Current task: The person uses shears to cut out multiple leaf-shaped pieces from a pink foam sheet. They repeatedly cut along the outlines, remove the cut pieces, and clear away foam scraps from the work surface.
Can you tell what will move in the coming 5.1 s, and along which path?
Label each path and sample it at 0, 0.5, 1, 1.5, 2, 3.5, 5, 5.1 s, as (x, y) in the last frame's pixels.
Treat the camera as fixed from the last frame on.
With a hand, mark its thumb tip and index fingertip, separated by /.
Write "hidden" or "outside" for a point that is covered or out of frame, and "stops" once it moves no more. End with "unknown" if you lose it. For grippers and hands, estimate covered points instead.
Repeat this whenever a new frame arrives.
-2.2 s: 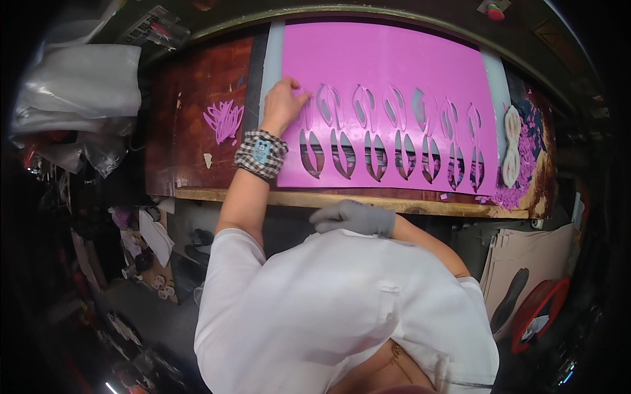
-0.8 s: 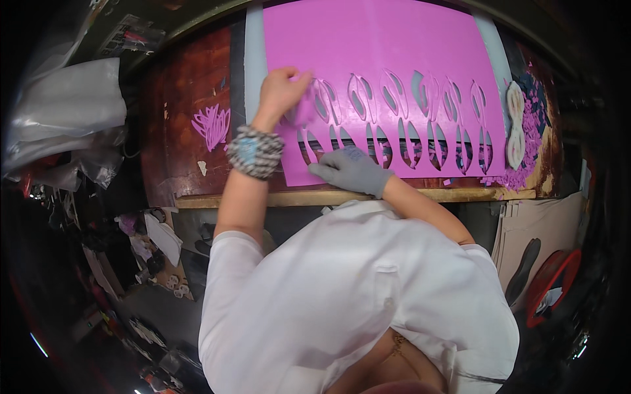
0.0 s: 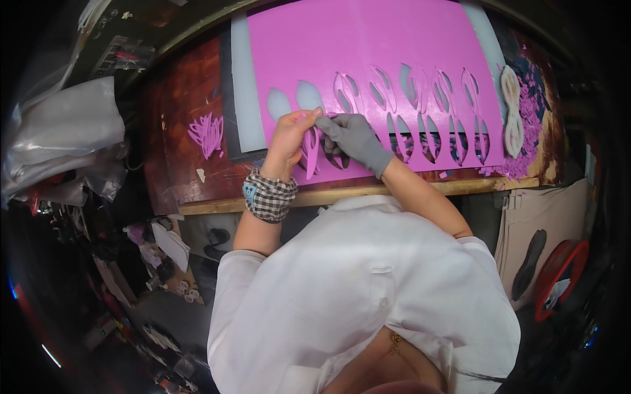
bunch of pink leaf-shaped cutouts: (311, 148) (264, 85) (324, 97) (319, 112) (340, 127) (373, 103) (398, 91) (399, 91)
left hand: (316, 109)/(322, 113) (242, 67)/(251, 69) (352, 67)/(340, 63) (343, 76)/(333, 75) (350, 90)/(353, 104) (385, 74)/(384, 84) (413, 61)/(403, 56) (413, 61)/(403, 56)
right hand: (319, 117)/(327, 140) (332, 143)/(337, 154) (391, 126)/(384, 137) (370, 112)/(364, 122) (366, 109)/(361, 124) (406, 112)/(395, 119) (443, 129)/(434, 134) (444, 130)/(435, 135)

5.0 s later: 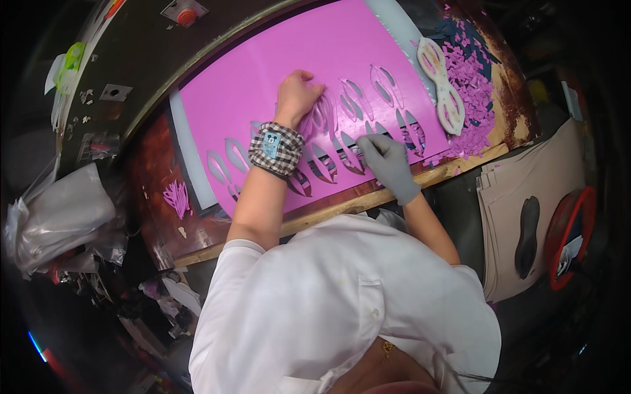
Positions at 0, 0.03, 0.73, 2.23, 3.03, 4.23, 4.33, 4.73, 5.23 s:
bunch of pink leaf-shaped cutouts: (315, 116) (318, 115) (318, 153) (328, 105) (365, 98) (382, 100) (364, 70) (236, 140) (188, 191)
left hand: (319, 82)/(311, 80) (319, 81)/(312, 80) (312, 112)/(316, 112) (331, 69)/(333, 78) (381, 67)/(369, 68) (396, 73)/(390, 75) (375, 52)/(371, 53) (223, 110)/(222, 116) (166, 175)/(166, 174)
right hand: (358, 140)/(355, 147) (360, 140)/(357, 147) (330, 131)/(333, 150) (363, 135)/(364, 140) (409, 124)/(401, 123) (405, 132)/(399, 145) (403, 138)/(396, 149) (460, 140)/(448, 136) (434, 121)/(439, 115)

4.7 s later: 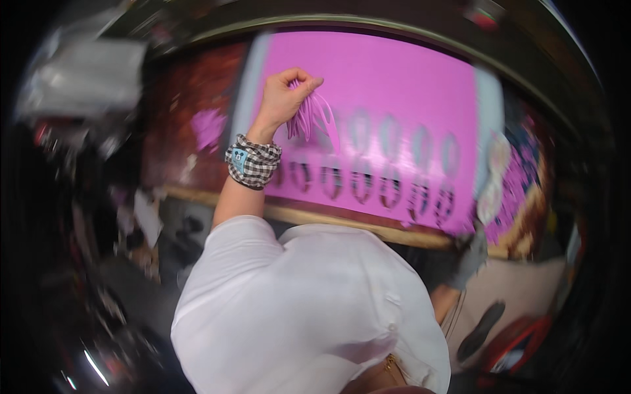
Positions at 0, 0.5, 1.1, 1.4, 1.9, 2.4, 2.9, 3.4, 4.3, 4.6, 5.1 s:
pink foam sheet: (370, 123) (365, 117) (364, 119) (355, 110) (363, 103) (360, 126) (370, 131) (392, 123) (387, 175) (380, 181) (382, 169)
white figure-eight metal cutting die: (494, 177) (494, 177) (494, 177) (494, 177) (498, 177) (507, 207) (481, 157) (277, 72) (286, 65) stops
bunch of pink leaf-shaped cutouts: (313, 116) (216, 129) (212, 110) stops
reddish wooden sliding press table: (340, 143) (340, 143) (340, 143) (340, 143) (340, 143) (340, 143) (340, 143) (340, 143) (344, 183) (343, 190) (344, 177)
left hand: (320, 82)/(314, 86) (207, 101)/(206, 100) (241, 138)/(239, 131) (233, 146)/(229, 139) (272, 100)/(264, 96) (259, 110)/(251, 106) (276, 121)/(275, 108) (286, 127)/(281, 112) (280, 165)/(276, 167) (282, 157)/(276, 164) (280, 150)/(274, 159)
right hand: (480, 229)/(473, 219) (468, 201)/(473, 198) (463, 198)/(463, 196) (454, 222)/(453, 225) (465, 187)/(489, 174) (505, 228)/(502, 206) (492, 202)/(480, 169) (298, 103)/(313, 80) (500, 109)/(529, 127) (484, 104)/(527, 128) (488, 185)/(492, 199)

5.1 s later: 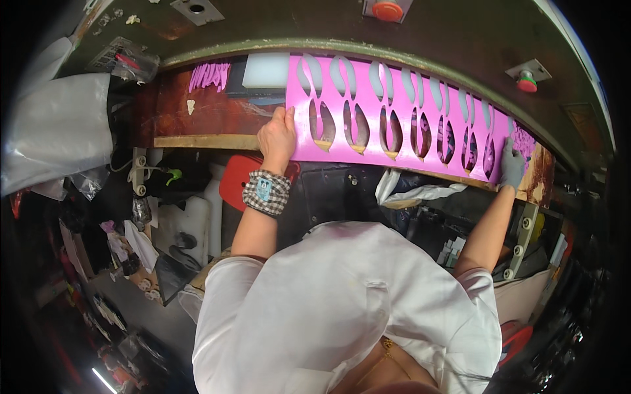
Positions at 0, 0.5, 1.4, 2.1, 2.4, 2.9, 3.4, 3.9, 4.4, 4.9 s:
pink foam sheet: (399, 108) (406, 87) (424, 59) (435, 67) (426, 72) (400, 89) (400, 71) (397, 44) (388, 46) (379, 39)
white figure-eight metal cutting die: (322, 37) (322, 37) (553, 107) (378, 1) (371, 5) (335, 15) (335, 15) (335, 15) (321, 3) (404, 2)
reddish wooden sliding press table: (355, 113) (350, 80) (348, 89) (348, 89) (345, 79) (357, 85) (346, 72) (324, 41) (332, 61) (333, 48)
left hand: (291, 111)/(285, 120) (290, 115)/(281, 113) (301, 91)/(286, 99) (303, 80)/(286, 90) (295, 69)/(281, 82) (285, 83)/(275, 94) (294, 78)/(292, 82) (293, 63)/(290, 70) (277, 47)/(261, 34) (268, 52)/(259, 36)
right hand: (508, 141)/(509, 151) (480, 74)/(498, 64) (534, 115)/(543, 96) (365, 46)/(395, 12) (385, 37)/(422, 9) (547, 55)/(577, 90) (515, 105)/(528, 104) (455, 29)/(457, 19) (318, 47)/(330, 10) (425, 38)/(433, 20)

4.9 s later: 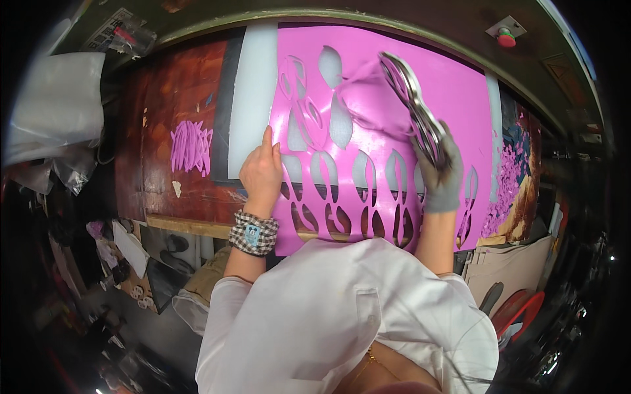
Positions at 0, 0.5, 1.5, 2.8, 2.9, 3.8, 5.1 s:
white figure-eight metal cutting die: (414, 106) (497, 164) (460, 148) (466, 147) (466, 147) (466, 147) (507, 193)
pink leaf-shaped cutout: (370, 94) (345, 91) (327, 79) (264, 58) (303, 84) (332, 88) hidden
left hand: (276, 147)/(269, 129) (286, 123)/(278, 106) (332, 39)/(316, 34) (268, 34)/(272, 38) (309, 66)/(306, 67) (316, 71)/(314, 68) (386, 63)/(381, 34)
right hand: (431, 144)/(436, 122) (499, 208)/(505, 186) (438, 171)/(460, 161) (390, 84)/(371, 94) (403, 83)/(380, 89) (342, 98)/(348, 106) (505, 222)/(501, 204)

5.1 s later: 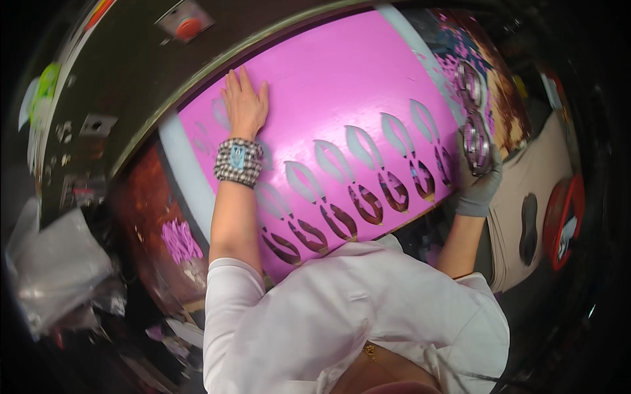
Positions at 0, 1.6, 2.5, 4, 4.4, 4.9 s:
pink foam sheet: (320, 138) (313, 164) (321, 151) (319, 164) (356, 164) (335, 161)
white figure-eight metal cutting die: (473, 116) hidden (496, 123) (488, 127) (497, 138) (481, 137)
left hand: (273, 86)/(250, 67) (210, 219)/(213, 215) (242, 250)/(255, 258) (403, 183)/(394, 159) (334, 199)/(335, 190) (242, 221)/(234, 210)
right hand: (491, 146)/(479, 128) (481, 129)/(480, 140) (470, 138)/(468, 146) (472, 144)/(494, 132) (511, 163)/(496, 143) (503, 156)/(480, 138)

